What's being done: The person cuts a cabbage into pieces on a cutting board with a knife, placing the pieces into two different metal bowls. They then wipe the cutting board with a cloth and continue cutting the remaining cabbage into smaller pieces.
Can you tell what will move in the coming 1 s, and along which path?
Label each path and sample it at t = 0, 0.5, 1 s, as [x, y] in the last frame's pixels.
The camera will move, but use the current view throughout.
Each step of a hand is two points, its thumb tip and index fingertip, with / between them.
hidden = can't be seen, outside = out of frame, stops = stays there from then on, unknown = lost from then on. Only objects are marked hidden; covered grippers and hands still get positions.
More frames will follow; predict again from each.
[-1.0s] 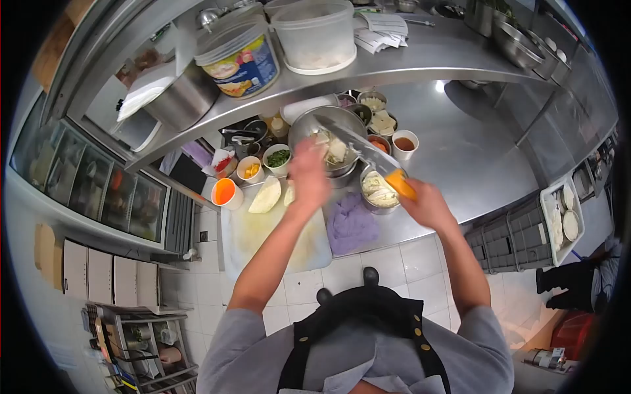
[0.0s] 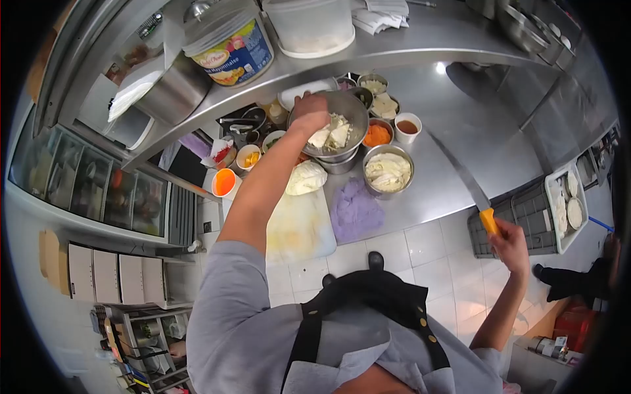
long knife with orange handle: [471, 185] [466, 188] [372, 218]
purple cloth: [356, 210] [358, 220] [222, 237]
left hand: [317, 116]/[322, 104] [358, 231]/[361, 220] [215, 235]/[212, 234]
right hand: [491, 233]/[490, 221] [477, 229]/[477, 215] [399, 261]/[398, 251]

